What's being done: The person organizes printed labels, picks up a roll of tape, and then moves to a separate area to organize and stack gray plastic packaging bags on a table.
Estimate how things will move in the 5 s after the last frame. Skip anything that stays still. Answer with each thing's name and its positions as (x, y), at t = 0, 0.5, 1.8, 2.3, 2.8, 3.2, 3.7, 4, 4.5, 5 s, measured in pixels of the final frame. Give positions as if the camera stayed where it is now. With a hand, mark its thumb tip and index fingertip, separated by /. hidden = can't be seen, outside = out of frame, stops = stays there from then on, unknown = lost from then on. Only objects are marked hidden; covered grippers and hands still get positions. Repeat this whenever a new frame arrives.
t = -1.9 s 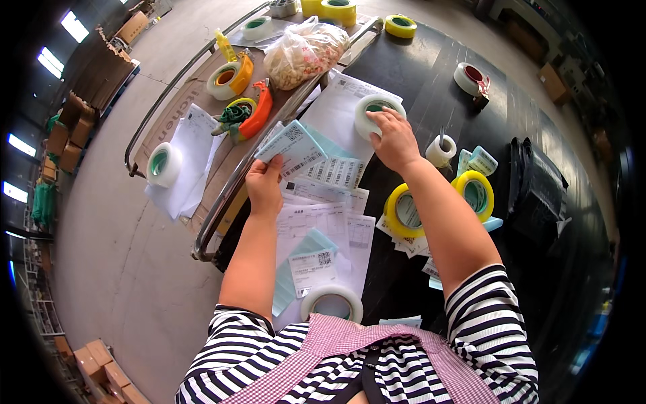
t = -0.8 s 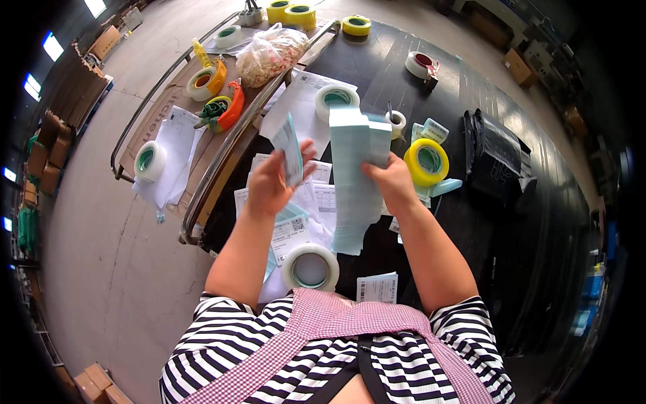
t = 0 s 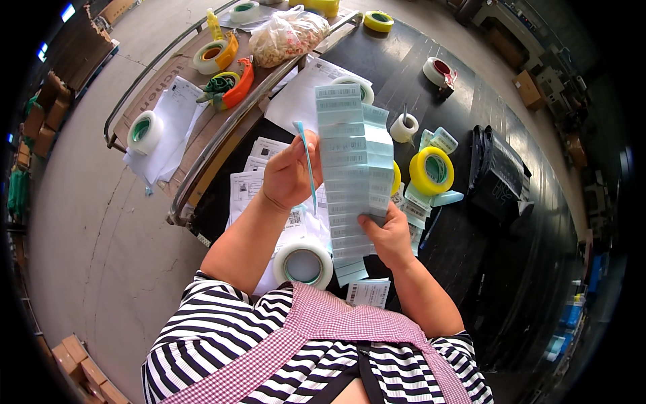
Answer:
stack of QR shipping labels: (308, 164) (309, 160) (304, 144) (307, 115) (277, 82) (279, 128) (301, 117) (320, 80) (240, 190) (342, 170)
long blue-backed barcode label strip: (351, 180) (351, 177) (350, 182) (332, 177) (319, 126) (316, 150) (321, 170) (321, 152) (328, 150) (347, 122)
left hand: (295, 149)/(307, 150) (286, 150)/(299, 154) (291, 135)/(301, 135) (289, 115)/(294, 110) (264, 83)/(267, 75) (267, 127)/(272, 122) (288, 113)/(301, 108) (302, 79)/(308, 73) (244, 177)/(245, 189) (331, 156)/(338, 155)
right hand: (361, 218)/(359, 202) (359, 218)/(355, 204) (357, 215)/(353, 204) (333, 171)/(329, 171) (314, 114)/(316, 111) (317, 138)/(324, 129) (322, 146)/(320, 136) (320, 158)/(316, 153) (352, 120)/(343, 114) (362, 112)/(351, 103)

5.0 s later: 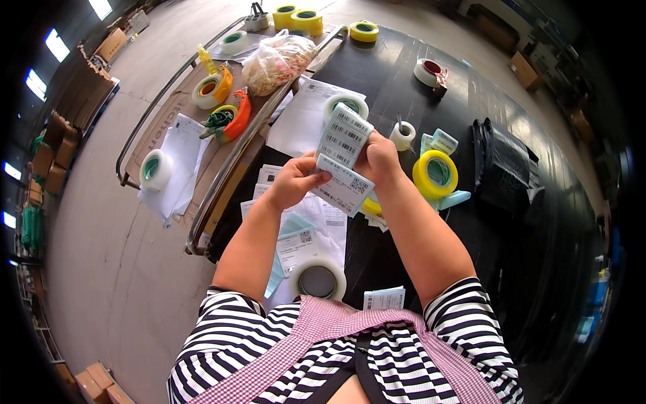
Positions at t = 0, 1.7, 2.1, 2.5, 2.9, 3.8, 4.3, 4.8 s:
stack of QR shipping labels: (343, 188) (217, 214) (318, 234) (262, 230) (265, 227) (271, 269) (271, 270) (278, 291)
long blue-backed barcode label strip: (343, 139) (224, 163) (312, 185) (381, 203) (369, 229) (302, 219) (299, 235) (290, 246)
printed white paper sheet: (306, 232) (306, 232) (306, 232) (306, 232) (289, 240) (290, 247) (288, 246) (300, 267)
left hand: (330, 177)/(337, 174) (206, 199)/(216, 188) (305, 232)/(312, 223) (253, 224)/(253, 222) (259, 221)/(256, 216) (252, 268)/(256, 266) (252, 269)/(258, 267) (261, 290)/(269, 287)
right hand: (356, 129)/(344, 121) (351, 236)/(345, 223) (333, 208)/(324, 205) (386, 201)/(379, 199) (379, 226)/(378, 212) (310, 211)/(302, 205) (314, 234)/(312, 230) (316, 244)/(313, 244)

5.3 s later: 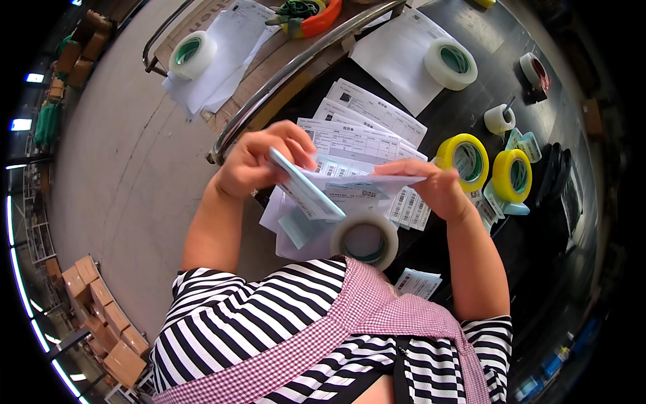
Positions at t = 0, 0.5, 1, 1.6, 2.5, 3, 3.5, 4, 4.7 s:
stack of QR shipping labels: (306, 188) (342, 154) (337, 177) hidden hidden hidden hidden hidden hidden
long blue-backed barcode label strip: (363, 174) (363, 174) (363, 174) (363, 174) (363, 174) (363, 174) (363, 174) (363, 174) (420, 222)
clear tape roll with green core: (364, 240) (364, 240) (364, 240) (364, 240) (364, 240) (357, 206) (350, 186) (347, 179) (345, 186)
printed white paper sheet: (353, 187) (334, 225) (337, 224) (353, 176) (363, 192) stops
left hand: (283, 171)/(287, 172) (335, 145)/(337, 133) (333, 165)/(348, 151) (320, 154)/(333, 142) (325, 168)/(323, 142) (331, 175)/(343, 165) (316, 164)/(323, 152) (334, 218)/(340, 198) (404, 199)/(419, 186)
right hand: (434, 170)/(385, 173) (388, 234)/(364, 224) (383, 235)/(370, 218) (393, 164)/(393, 159) (400, 223)/(417, 202) (374, 210)/(390, 205) (402, 233)/(405, 225) (409, 290)/(427, 264) (421, 282)/(423, 268)

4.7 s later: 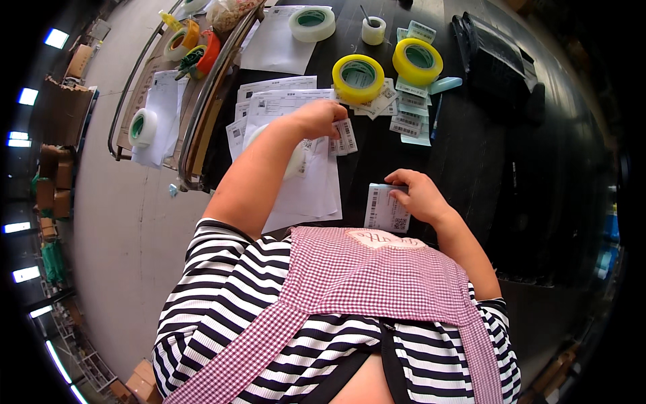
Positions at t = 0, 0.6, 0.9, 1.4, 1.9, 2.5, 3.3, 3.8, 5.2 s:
stack of QR shipping labels: (388, 208) (391, 195) (391, 187) (385, 188) (377, 147) (376, 148) (382, 142) (398, 168) (397, 99)
left hand: (334, 137)/(342, 121) (275, 155)/(269, 132) (284, 185)/(276, 137) (369, 177)/(370, 151) (363, 167)/(351, 134) (357, 160)/(346, 136) (371, 175)/(360, 139) (353, 155)/(352, 142) (348, 96)/(346, 85)
right hand: (396, 195)/(390, 182) (406, 182)/(402, 173) (406, 173)/(405, 163) (393, 163)/(391, 153) (398, 156)/(398, 145) (400, 151)/(404, 147) (410, 144)/(403, 145) (424, 158)/(410, 146) (409, 105)/(411, 101)

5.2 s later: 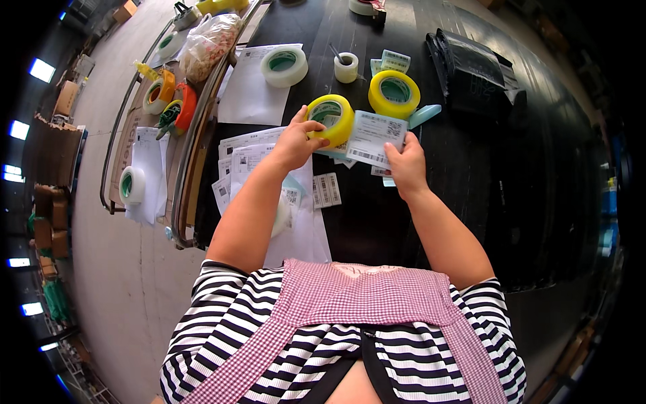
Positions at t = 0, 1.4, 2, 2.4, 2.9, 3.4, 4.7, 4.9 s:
stack of QR shipping labels: (376, 139) (366, 151) (352, 146) (352, 148) (354, 152) (335, 121) hidden hidden
yellow tape roll: (328, 120) (342, 133) (328, 121) (339, 123) (343, 127) (325, 99) (331, 96) (331, 94)
small pile of barcode labels: (339, 156) (339, 156) (339, 156) (339, 156) (339, 156) (348, 95) (309, 111) (311, 106)
left hand: (327, 143)/(324, 130) (346, 127)/(343, 107) (325, 108)/(332, 97) (337, 111)/(340, 101) (341, 113)/(344, 103) (323, 89)/(328, 81) (317, 79)/(314, 85) (267, 98)/(275, 97)
right hand: (388, 145)/(391, 139) (366, 158)/(361, 152) (358, 173)/(359, 169) (371, 152)/(356, 148) (376, 160)/(358, 157) (351, 130)/(335, 121) (359, 93)/(353, 92) (351, 110)/(353, 103)

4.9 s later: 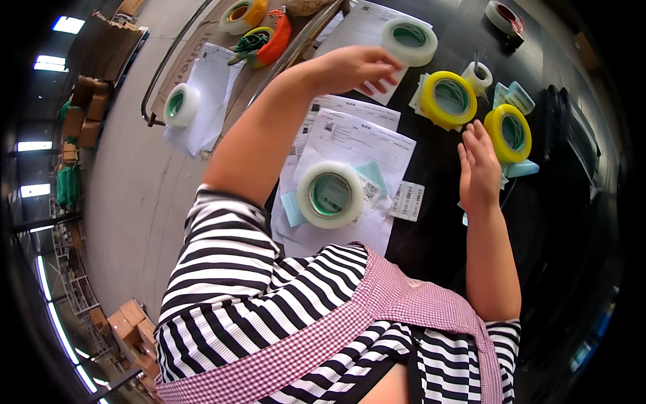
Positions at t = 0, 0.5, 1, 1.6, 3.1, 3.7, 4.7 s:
clear tape roll with green core: (330, 194) (341, 191) (337, 198) (307, 186) (333, 191) (326, 200) (326, 200)
QR label with folded blue strip: (367, 189) (367, 189) (367, 189) (348, 196) (373, 195) stops
black pen: hidden hidden hidden hidden hidden (545, 300) (475, 285)
left hand: (390, 72)/(395, 73) (322, 186)/(313, 170) (315, 192)/(305, 185) (285, 180)/(290, 174) (326, 186)/(314, 162) (466, 300)/(477, 284) (476, 264)/(478, 255)
right hand: (472, 134)/(471, 121) (379, 212)/(375, 176) (376, 214)/(370, 181) (359, 203)/(359, 169) (472, 320)/(485, 314) (476, 355)/(485, 353) (466, 293)/(474, 278)

